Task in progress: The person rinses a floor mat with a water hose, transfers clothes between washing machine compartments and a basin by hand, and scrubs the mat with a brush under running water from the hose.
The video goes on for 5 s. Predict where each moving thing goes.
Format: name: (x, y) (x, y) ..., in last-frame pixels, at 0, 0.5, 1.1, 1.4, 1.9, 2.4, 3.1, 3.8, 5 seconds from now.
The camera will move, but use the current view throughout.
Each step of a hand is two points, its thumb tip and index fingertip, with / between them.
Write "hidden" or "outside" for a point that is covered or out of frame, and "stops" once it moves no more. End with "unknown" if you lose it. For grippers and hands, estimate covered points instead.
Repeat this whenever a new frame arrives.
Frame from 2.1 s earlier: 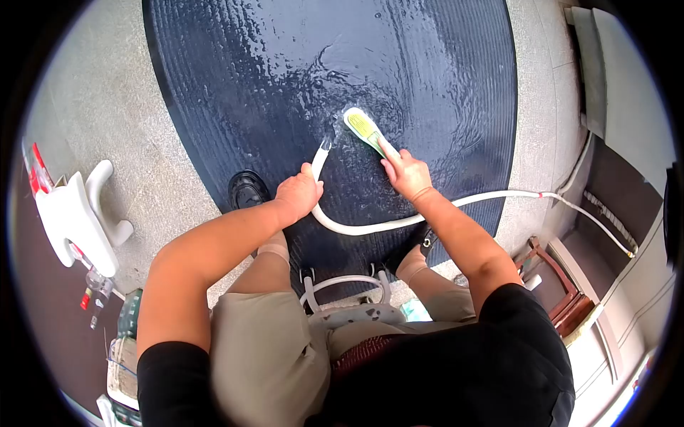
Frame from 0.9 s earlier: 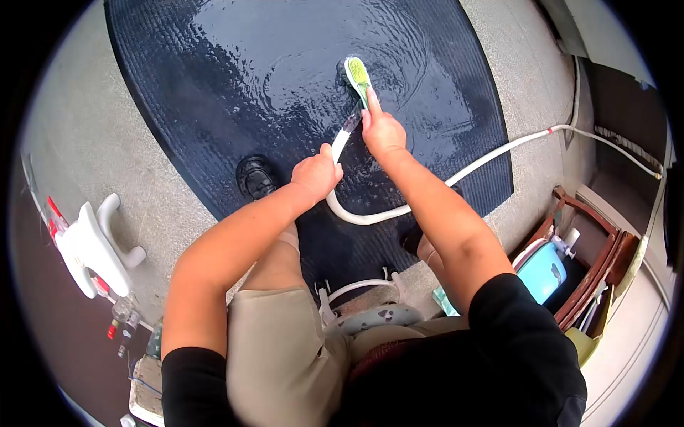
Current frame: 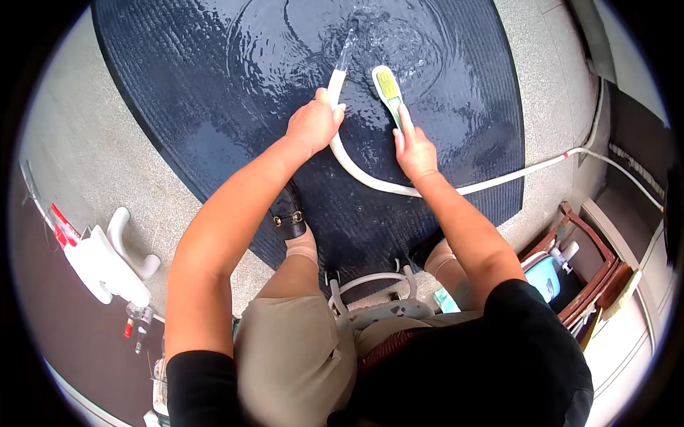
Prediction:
green and white scrub brush: (392, 96) outside (386, 26) (405, 60) (417, 66) (425, 58) (433, 56) (472, 138) (499, 152)
white water hose: (401, 190) (410, 183) (426, 217) (423, 214) (421, 215) (425, 215) (434, 219) (444, 220) (453, 219)
left hand: (342, 109)/(323, 106) (338, 100)/(320, 101) (365, 160)/(349, 154) (356, 150)/(338, 144) (362, 149)/(347, 138) (378, 128)/(368, 111) (379, 150)/(395, 121) (405, 146)/(424, 125) (408, 142)/(422, 118)
right hand: (397, 133)/(402, 106) outside (397, 58)/(399, 34) (412, 93)/(415, 68) (419, 100)/(428, 77) (427, 92)/(435, 71) (438, 89)/(441, 68) (473, 164)/(479, 144) (498, 175)/(504, 157)

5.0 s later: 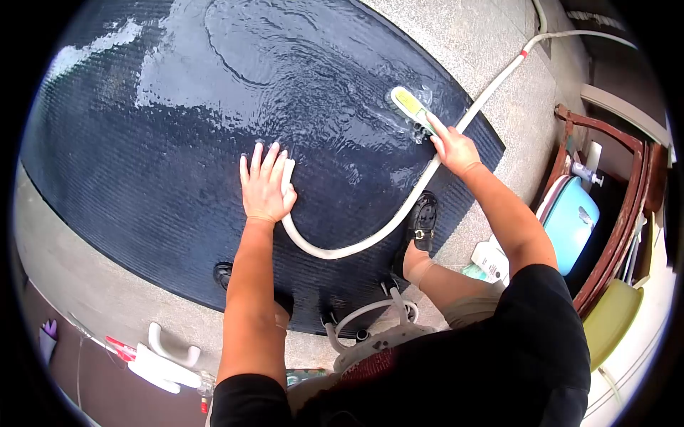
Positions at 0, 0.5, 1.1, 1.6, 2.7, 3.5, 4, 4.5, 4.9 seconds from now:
green and white scrub brush: (418, 112) (372, 75) (379, 52) (379, 57) (462, 130) (492, 129) (398, 80) (329, 2) (352, 50)
right hand: (433, 139)/(427, 115) (388, 105)/(385, 80) (394, 83)/(396, 60) (361, 81)/(388, 62) (451, 145)/(469, 138) (477, 144)/(497, 138) (398, 113)/(411, 87) (333, 22)/(343, 3) (376, 87)/(372, 59)

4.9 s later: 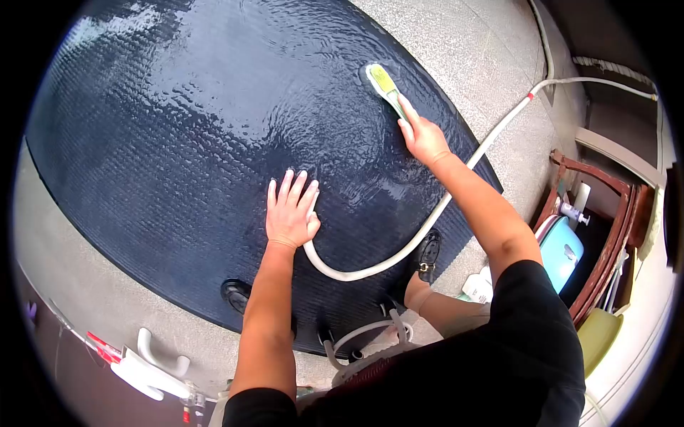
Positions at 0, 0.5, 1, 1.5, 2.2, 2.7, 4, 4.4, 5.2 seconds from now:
green and white scrub brush: (389, 92) (379, 169) (325, 179) (238, 143) (279, 148) (284, 100) (317, 75) (255, 13) (309, 30)
white water hose: (401, 256) (390, 258) (378, 261) (374, 262) (377, 258) (379, 258) (385, 250) (384, 251) (391, 246)
left hand: (309, 214)/(311, 183) (280, 219)/(279, 190) (283, 220)/(280, 190) (281, 222)/(277, 192) (281, 222)/(277, 193) (281, 222)/(276, 194) (266, 215)/(266, 190) (268, 217)/(268, 190) (265, 213)/(262, 185)
right hand: (406, 131)/(406, 104) (398, 203)/(391, 177) (346, 210)/(335, 183) (268, 171)/(253, 146) (304, 168)/(286, 143) (311, 130)/(299, 101) (341, 105)/(334, 78) (271, 33)/(271, 14) (326, 56)/(324, 32)

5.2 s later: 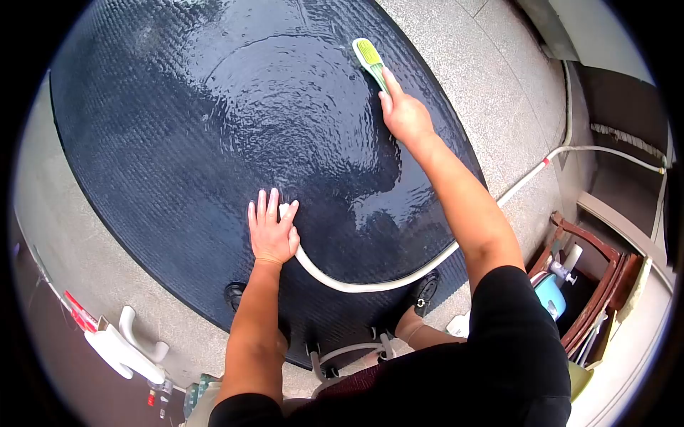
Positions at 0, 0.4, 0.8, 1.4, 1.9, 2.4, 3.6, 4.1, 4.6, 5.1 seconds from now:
green and white scrub brush: (374, 65) (348, 14) (419, 80) (459, 129) (397, 55) (348, 19) (347, 282) (320, 283) (289, 131) (212, 164)
white water hose: (403, 282) (399, 281) (405, 279) (409, 277) (409, 279) (398, 282) (405, 306) (402, 320) (374, 309) (338, 293)
left hand: (290, 228)/(295, 202) (291, 228)/(295, 202) (291, 229)/(296, 202) (291, 229)/(295, 203) (292, 228)/(296, 202) (293, 228)/(297, 203) (265, 287)/(244, 277) (272, 293)/(257, 278) (272, 274)/(256, 255) (237, 268)/(219, 253)
right hand: (384, 96)/(387, 71) (354, 31)/(358, 14) (428, 106)/(429, 82) (463, 147)/(467, 125) (404, 85)/(409, 63) (347, 44)/(361, 27) (343, 309)/(358, 277) (328, 304)/(334, 275) (299, 164)/(304, 136) (237, 188)/(225, 163)

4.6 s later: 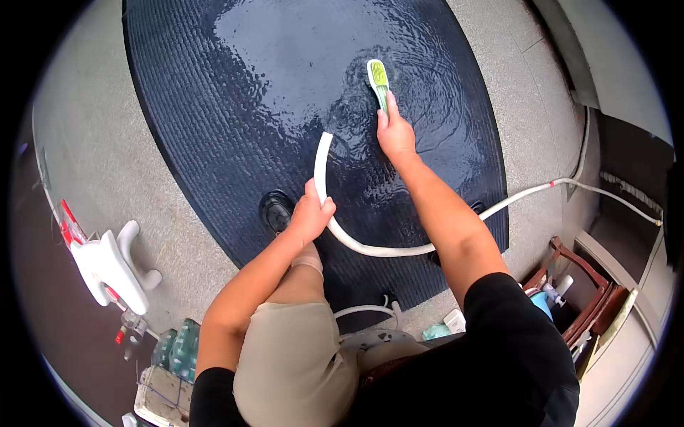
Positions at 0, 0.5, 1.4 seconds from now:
green and white scrub brush: (381, 86) (308, 88) (251, 141)
white water hose: (415, 251) (392, 223) (319, 204)
left hand: (329, 200)/(315, 182) (297, 185)/(280, 171) (253, 183)/(236, 176)
right hand: (380, 114)/(389, 95) (325, 114)/(320, 92) (275, 165)/(259, 143)

